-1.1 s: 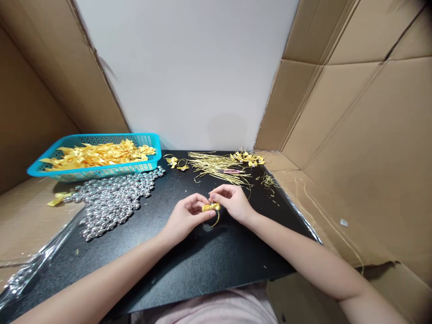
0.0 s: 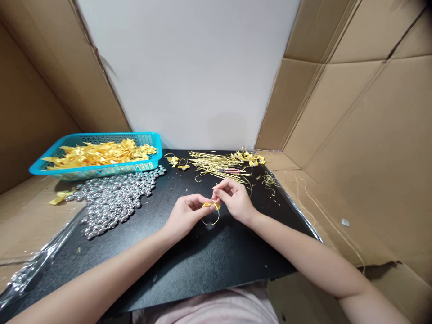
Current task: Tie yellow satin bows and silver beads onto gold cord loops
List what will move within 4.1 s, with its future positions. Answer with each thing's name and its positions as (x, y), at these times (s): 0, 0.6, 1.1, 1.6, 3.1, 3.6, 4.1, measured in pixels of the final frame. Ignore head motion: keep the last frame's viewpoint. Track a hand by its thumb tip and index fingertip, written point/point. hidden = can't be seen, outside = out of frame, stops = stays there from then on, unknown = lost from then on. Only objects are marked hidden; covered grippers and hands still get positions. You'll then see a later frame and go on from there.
yellow satin bow with gold cord loop: (211, 207) (213, 208) (215, 209) (214, 209) (213, 223) (193, 226) (193, 229)
left hand: (218, 208)/(213, 208) (216, 213)/(214, 206) (214, 207)/(215, 206) (212, 206)/(214, 207) (215, 214)/(210, 219) (195, 219)/(190, 224) (197, 222)/(191, 226)
right hand: (213, 190)/(217, 192) (216, 185)/(219, 187) (220, 185)/(221, 187) (220, 192)/(222, 194) (221, 199)/(217, 195) (230, 193)/(232, 195) (228, 173)/(231, 174)

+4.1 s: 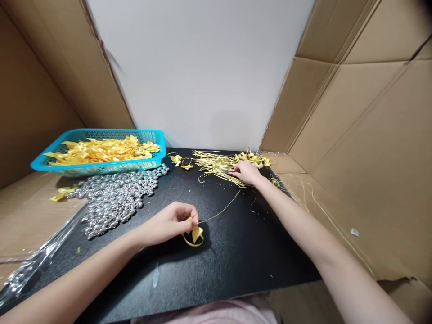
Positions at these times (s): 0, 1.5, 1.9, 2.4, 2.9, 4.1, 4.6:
yellow satin bow with gold cord loop: (196, 233) (197, 234) (196, 229) (202, 232) (205, 235) (205, 224) (203, 224)
pink thread snips: (234, 171) (223, 232) (232, 196) (230, 197) (237, 196) stops
left hand: (200, 226)/(194, 230) (202, 228)/(193, 232) (200, 221)/(190, 226) (206, 226)/(197, 232) (209, 232)/(205, 237) (210, 222)/(210, 226) (211, 223)/(206, 228)
right hand: (231, 174)/(234, 175) (223, 222)/(222, 241) (232, 200)/(234, 201) (225, 204)/(223, 197) (217, 217)/(220, 221) (213, 219)/(215, 220) (212, 218)/(214, 218)

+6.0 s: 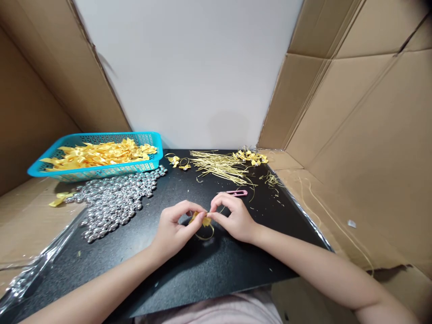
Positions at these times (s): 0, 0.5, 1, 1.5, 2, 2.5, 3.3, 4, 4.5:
yellow satin bow with gold cord loop: (205, 222) (213, 226) (214, 230) (215, 231) (214, 231) (213, 231) (218, 227) (214, 227) (214, 225)
left hand: (204, 214)/(204, 219) (207, 220)/(207, 225) (207, 224)/(208, 229) (211, 228)/(211, 232) (211, 228)/(210, 234) (212, 226)/(212, 233) (212, 227)/(211, 234) (211, 226)/(211, 232) (211, 225)/(210, 228)
right hand: (207, 214)/(214, 217) (210, 219)/(214, 221) (217, 217)/(216, 221) (215, 225)/(219, 229) (216, 226)/(218, 230) (216, 225)/(218, 227) (222, 230)/(220, 224) (219, 225)/(218, 222) (219, 222)/(217, 224)

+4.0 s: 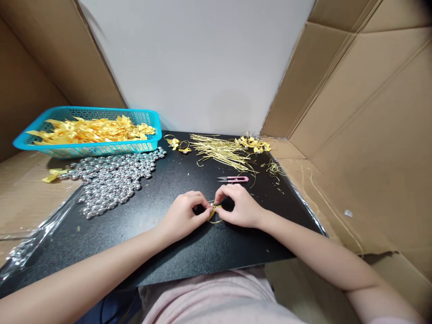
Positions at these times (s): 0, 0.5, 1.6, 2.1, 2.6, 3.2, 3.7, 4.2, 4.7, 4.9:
right hand: (219, 209)/(218, 206) (219, 206)/(217, 208) (221, 200)/(219, 201) (217, 210)/(220, 211) (220, 203)/(219, 207) stops

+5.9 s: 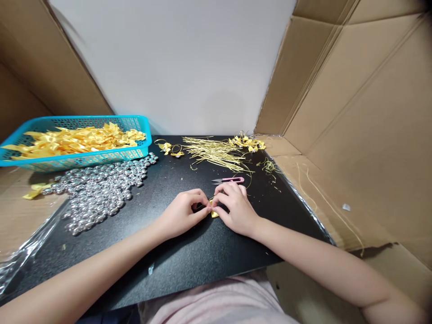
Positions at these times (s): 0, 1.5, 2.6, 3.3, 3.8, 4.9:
left hand: (212, 208)/(211, 215) (208, 209)/(214, 206) (209, 237)/(219, 204) (213, 206)/(214, 205) stops

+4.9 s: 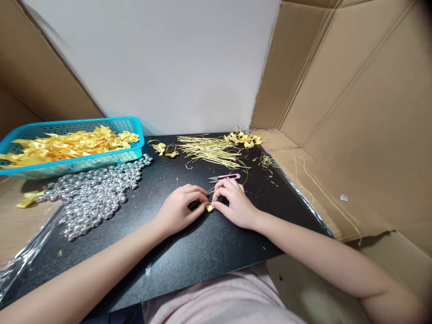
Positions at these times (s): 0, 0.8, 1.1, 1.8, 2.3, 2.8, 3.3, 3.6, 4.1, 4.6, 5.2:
yellow satin bow with gold cord loop: (209, 207) (210, 207) (209, 207) (209, 205) (207, 188) stops
left hand: (207, 203)/(208, 206) (208, 202)/(207, 208) (207, 202)/(207, 207) (206, 201)/(206, 208) (206, 183)/(205, 193) (202, 187)/(203, 193) (203, 189)/(204, 194) (201, 191)/(203, 195) stops
right hand: (213, 204)/(214, 205) (213, 201)/(215, 201) (212, 205)/(212, 200) (210, 207)/(213, 211) (211, 188)/(212, 189) (210, 187)/(206, 188) (210, 190)/(209, 193) (209, 190)/(208, 192) (209, 190)/(210, 194) (211, 190)/(211, 194) (208, 191)/(208, 194)

